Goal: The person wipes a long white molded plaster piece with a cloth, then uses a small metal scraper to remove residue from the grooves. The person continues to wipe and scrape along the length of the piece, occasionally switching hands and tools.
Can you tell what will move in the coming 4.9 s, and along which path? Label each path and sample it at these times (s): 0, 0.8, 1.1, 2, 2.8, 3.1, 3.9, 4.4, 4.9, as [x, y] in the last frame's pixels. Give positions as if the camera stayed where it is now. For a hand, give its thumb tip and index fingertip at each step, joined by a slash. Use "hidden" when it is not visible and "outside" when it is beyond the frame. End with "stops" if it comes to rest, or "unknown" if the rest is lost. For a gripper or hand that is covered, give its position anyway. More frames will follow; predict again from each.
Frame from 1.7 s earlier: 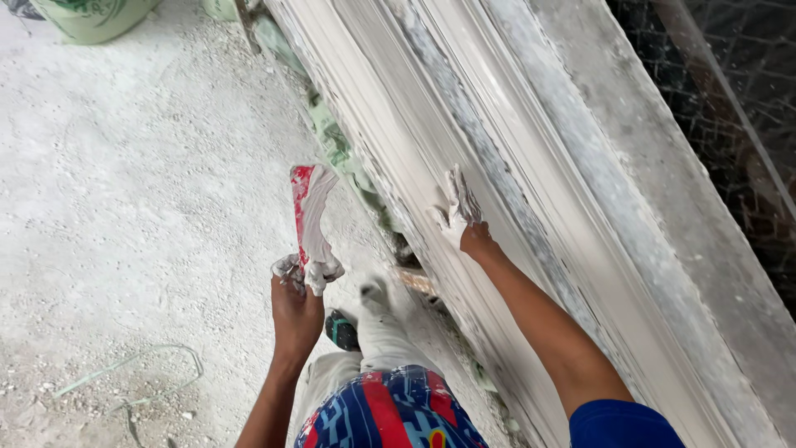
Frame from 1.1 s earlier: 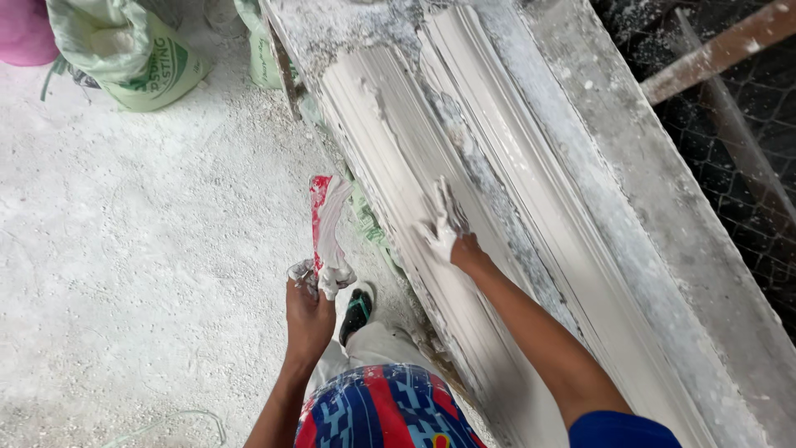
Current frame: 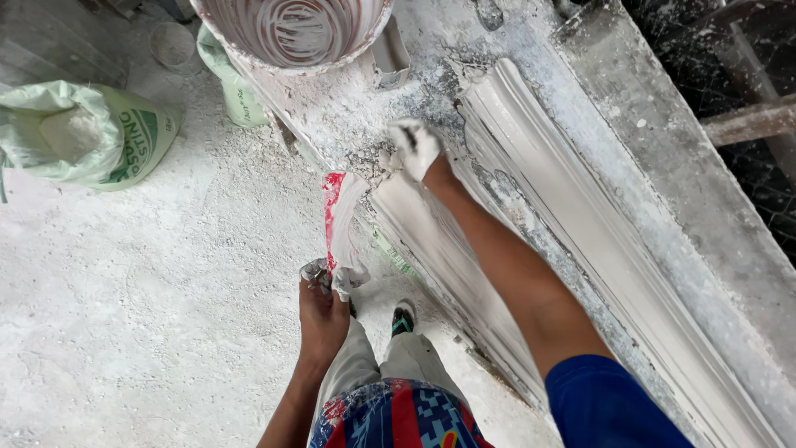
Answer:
red plaster-coated profile scraper: [342, 229] [485, 273] [545, 354] [472, 363] [388, 274] [395, 268] [356, 209] [348, 149] [381, 141]
left hand: [343, 281]/[334, 265] [470, 323]/[464, 302] [536, 401]/[527, 382] [482, 409]/[462, 384] [397, 329]/[383, 311] [408, 317]/[399, 305] [364, 259]/[357, 250] [348, 204]/[342, 193] [378, 195]/[370, 179]
right hand: [395, 129]/[390, 123] [625, 374]/[610, 383] [644, 392]/[634, 391] [493, 320]/[492, 291] [482, 287]/[494, 247] [450, 265]/[456, 231] [432, 134]/[443, 101] [351, 199]/[358, 158] [464, 261]/[491, 234]

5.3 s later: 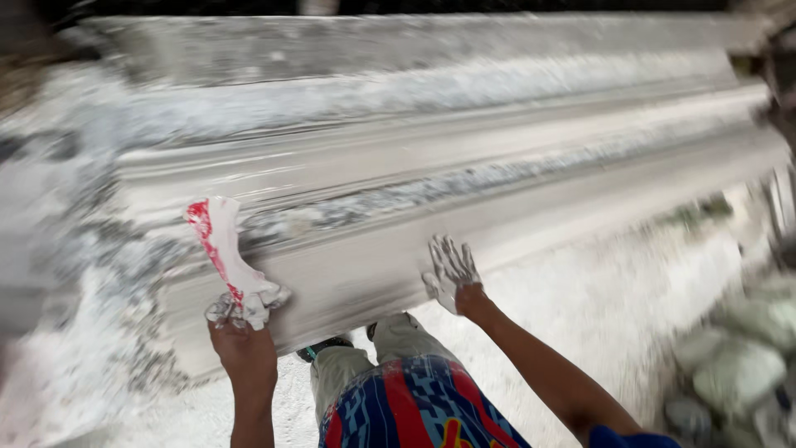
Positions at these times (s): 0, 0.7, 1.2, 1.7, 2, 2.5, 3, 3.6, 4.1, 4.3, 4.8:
red plaster-coated profile scraper: [225, 256] [444, 258] [557, 297] [579, 285] [594, 231] [640, 172] [654, 164] [645, 181] [653, 188] [658, 197] [718, 197]
left hand: [257, 303]/[239, 295] [436, 304]/[431, 289] [529, 326]/[527, 315] [556, 307]/[552, 299] [578, 251]/[574, 246] [628, 194]/[622, 190] [654, 195]/[648, 192] [653, 213]/[645, 206] [654, 224]/[651, 209] [656, 227]/[650, 218] [710, 214]/[705, 208]
right hand: [436, 270]/[443, 236] [526, 285]/[543, 258] [548, 307]/[594, 278] [628, 288]/[624, 284] [635, 238]/[627, 248] [628, 205]/[628, 192] [665, 196]/[678, 175] [663, 189]/[672, 167] [700, 213]/[711, 198] [699, 225]/[704, 213] [747, 226]/[757, 214]

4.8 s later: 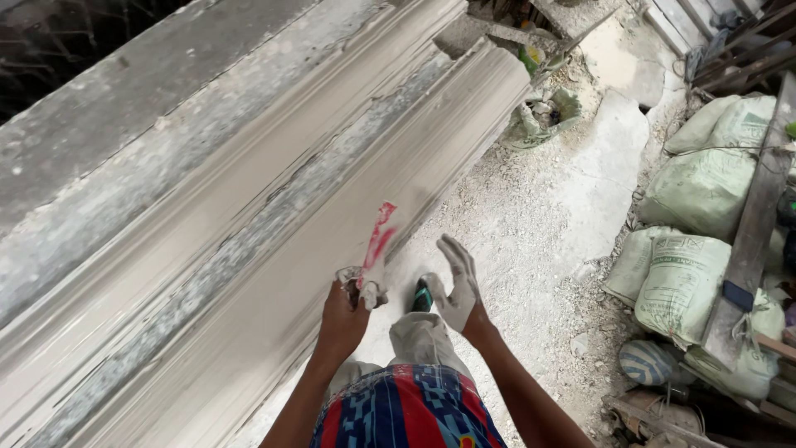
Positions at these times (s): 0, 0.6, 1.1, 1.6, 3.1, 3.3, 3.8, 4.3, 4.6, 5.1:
red plaster-coated profile scraper: [378, 248] [425, 198] [378, 165] [332, 145] [357, 124] [360, 140] [376, 151] [384, 145] [380, 155] [379, 152]
left hand: [369, 290]/[367, 278] [427, 241]/[419, 239] [391, 198]/[380, 202] [360, 178]/[351, 176] [396, 143]/[382, 144] [398, 153]/[386, 159] [413, 169]/[398, 172] [420, 168]/[405, 169] [418, 174]/[403, 179] [417, 175]/[402, 180]
right hand: [431, 275]/[440, 243] [455, 228]/[453, 217] [457, 154]/[448, 143] [388, 53]/[368, 55] [413, 38]/[399, 46] [432, 102]/[419, 109] [450, 146]/[428, 125] [431, 140]/[415, 107] [416, 195]/[387, 168] [428, 155]/[408, 128]

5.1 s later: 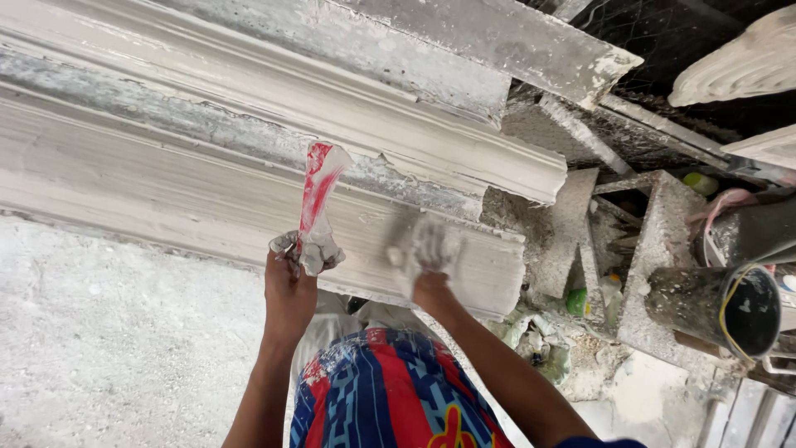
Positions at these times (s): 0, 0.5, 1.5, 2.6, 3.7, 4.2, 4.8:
red plaster-coated profile scraper: [320, 199] [311, 208] [298, 213] [386, 358] [587, 438] [432, 391] [341, 357]
left hand: [314, 252]/[306, 239] [309, 260]/[301, 246] [299, 268]/[290, 254] [360, 410]/[357, 391] outside [421, 433]/[413, 419] [347, 405]/[339, 394]
right hand: [395, 255]/[410, 220] [419, 251]/[447, 224] [490, 262]/[507, 239] [530, 376]/[521, 370] outside [500, 391]/[505, 388] [441, 326]/[433, 315]

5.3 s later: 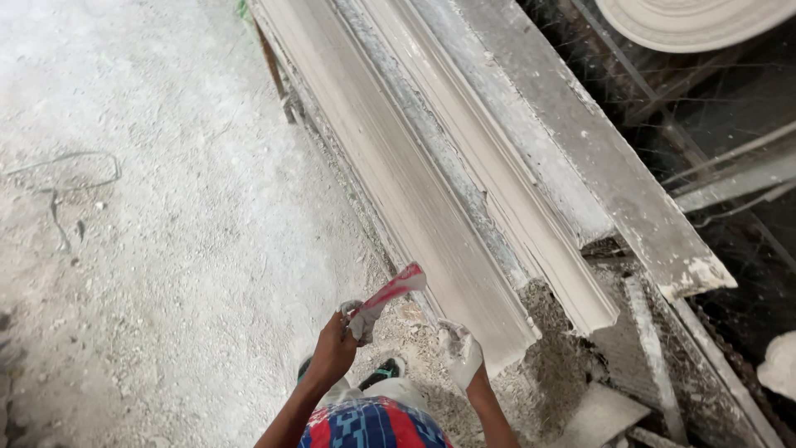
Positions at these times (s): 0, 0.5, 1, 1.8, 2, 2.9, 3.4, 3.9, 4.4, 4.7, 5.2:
red plaster-coated profile scraper: [389, 294] [386, 318] [391, 333] [343, 444] outside outside outside outside outside outside outside
left hand: [354, 327]/[360, 309] [348, 345]/[354, 329] [351, 353]/[356, 340] outside/[316, 439] outside outside outside outside outside outside outside
right hand: [444, 338]/[443, 322] [436, 336]/[434, 319] [441, 341]/[437, 334] outside outside outside outside outside outside outside outside

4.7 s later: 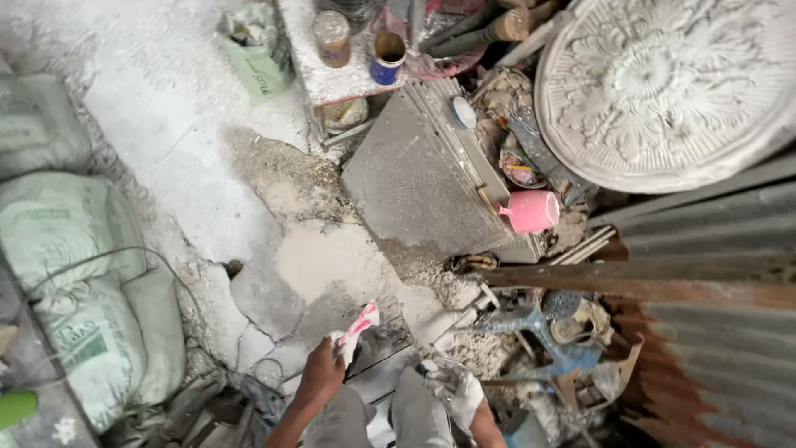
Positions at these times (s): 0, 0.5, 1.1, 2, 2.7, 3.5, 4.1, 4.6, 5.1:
red plaster-coated profile scraper: [357, 329] [389, 321] [416, 295] stops
left hand: [341, 353]/[337, 340] [378, 328]/[377, 320] [409, 294]/[409, 283] [463, 286]/[462, 289] [457, 291]/[463, 292] [463, 281]/[464, 283] [462, 288]/[469, 285] [466, 299]/[457, 288] [453, 277]/[453, 276]
right hand: [440, 375]/[437, 362] [442, 335]/[443, 330] [430, 265]/[430, 259] [469, 292]/[459, 284] [453, 286]/[453, 280] [457, 290]/[451, 288] [449, 286]/[447, 288] [453, 265]/[446, 271] [438, 296]/[444, 293]

